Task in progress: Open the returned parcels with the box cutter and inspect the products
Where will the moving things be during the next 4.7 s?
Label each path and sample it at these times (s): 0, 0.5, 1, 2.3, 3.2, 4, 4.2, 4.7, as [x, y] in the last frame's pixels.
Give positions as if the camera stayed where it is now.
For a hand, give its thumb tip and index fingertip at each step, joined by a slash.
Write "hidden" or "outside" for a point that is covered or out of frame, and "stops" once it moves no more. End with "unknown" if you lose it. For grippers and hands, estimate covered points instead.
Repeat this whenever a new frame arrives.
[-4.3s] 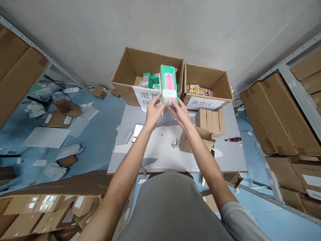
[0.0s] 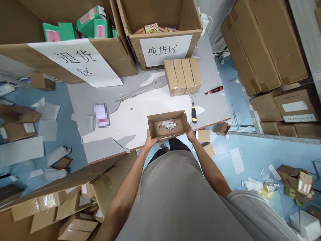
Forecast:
open cardboard box: [169, 125] [205, 141] [236, 155] hidden hidden hidden hidden hidden
crumpled tape scrap: [169, 125] [203, 139] [232, 152] hidden hidden hidden hidden hidden
taped cardboard parcel with white label: [191, 74] [191, 74] [191, 74] [191, 74] [191, 74] [191, 73] [191, 73] [196, 100]

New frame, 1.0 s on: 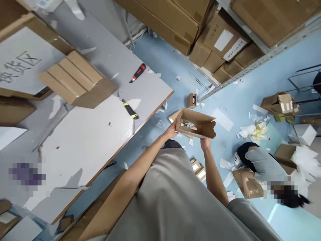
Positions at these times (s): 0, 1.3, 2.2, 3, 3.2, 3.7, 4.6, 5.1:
taped cardboard parcel with white label: [89, 75] [89, 75] [89, 75] [87, 71] [86, 71] [95, 103] [94, 144] [95, 139]
left hand: [180, 134]/[180, 119] [110, 156]/[110, 146] [72, 165]/[77, 153] [84, 125]/[85, 119] [83, 124]/[84, 118] [76, 144]/[75, 137] unknown
right hand: [208, 129]/[206, 127] [137, 125]/[139, 125] [90, 131]/[99, 130] [94, 90]/[99, 77] [95, 89]/[97, 76] [109, 121]/[106, 104] [103, 146]/[109, 135] [104, 127]/[110, 128]

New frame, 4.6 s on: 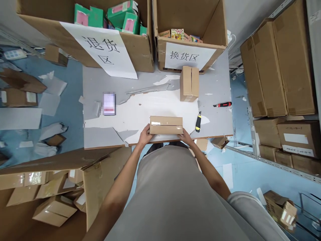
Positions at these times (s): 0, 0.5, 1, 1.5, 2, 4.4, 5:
taped cardboard parcel with white label: [166, 125] [167, 121] [169, 118] [166, 120] [167, 120] [173, 118] [158, 119]
right hand: [174, 134]/[177, 126] [184, 122]/[180, 122] [183, 125]/[182, 124] [186, 121]/[183, 121] [180, 125]/[178, 124] [190, 117]/[187, 118] [167, 125]/[164, 119]

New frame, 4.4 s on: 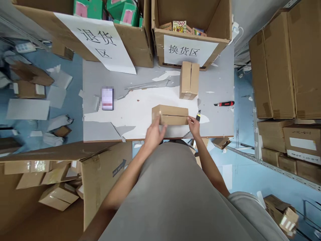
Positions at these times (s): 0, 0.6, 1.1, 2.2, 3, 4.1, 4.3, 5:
taped cardboard parcel with white label: [170, 116] [154, 116] [147, 116] [165, 118] [163, 121] [163, 121] [163, 121] [156, 123]
yellow and black box cutter: [198, 116] [198, 116] [198, 116] [198, 116] [198, 116] [198, 118] [196, 116] [169, 117]
left hand: [166, 125]/[162, 114] [140, 121]/[138, 117] [130, 120]/[132, 119] [152, 129]/[151, 126] [171, 99]/[166, 93] [149, 118]/[141, 115] [152, 118]/[149, 115] [140, 126]/[138, 118]
right hand: [187, 116]/[185, 117] [163, 123]/[160, 117] [139, 129]/[136, 121] [178, 127]/[178, 125] [192, 98]/[195, 97] [195, 122]/[199, 120] [193, 121]/[194, 120] [173, 122]/[172, 120]

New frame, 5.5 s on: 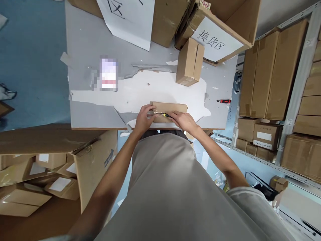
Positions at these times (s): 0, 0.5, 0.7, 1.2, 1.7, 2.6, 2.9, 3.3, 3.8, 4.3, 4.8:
taped cardboard parcel with white label: [168, 112] [168, 112] [168, 111] [168, 111] [167, 110] [183, 109] [187, 112] [190, 111] stops
yellow and black box cutter: [167, 116] [164, 114] [163, 113] [190, 112] [199, 112] [217, 106] [212, 109] [212, 111] [193, 120] [190, 119] [195, 124]
left hand: [157, 115]/[156, 108] [157, 115]/[156, 107] [157, 115]/[156, 106] [157, 113]/[154, 105] [158, 110]/[152, 104] [169, 110]/[161, 101] unknown
right hand: [170, 118]/[166, 113] [173, 116]/[165, 111] [173, 115]/[164, 111] [193, 114]/[187, 112] [200, 114]/[195, 113] [204, 108]/[202, 113] [203, 109]/[202, 115] [205, 112]/[203, 111] [190, 125]/[188, 115] [191, 126]/[187, 116] [193, 129]/[190, 120]

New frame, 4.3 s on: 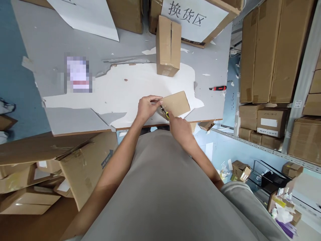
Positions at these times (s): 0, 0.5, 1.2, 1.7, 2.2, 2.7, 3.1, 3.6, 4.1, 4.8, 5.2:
taped cardboard parcel with white label: [175, 105] [175, 104] [174, 105] [174, 105] [173, 105] [169, 103] stops
yellow and black box cutter: [166, 114] [173, 119] [167, 116] [170, 121] [194, 104] [188, 107] [185, 110] [185, 110] [185, 111] [184, 107] [184, 113]
left hand: [165, 101]/[163, 99] [163, 101]/[162, 99] [164, 101]/[160, 99] [165, 100]/[160, 99] [165, 101]/[160, 97] [178, 107]/[180, 101] [179, 109]/[182, 104] stops
right hand: [172, 121]/[168, 110] [175, 125]/[173, 114] [174, 126]/[167, 114] [173, 125]/[169, 116] [193, 107]/[193, 97] [187, 111]/[186, 101] [186, 114]/[184, 104] [187, 115]/[186, 105] [186, 116]/[186, 106] [186, 113]/[185, 103] [186, 119]/[185, 109]

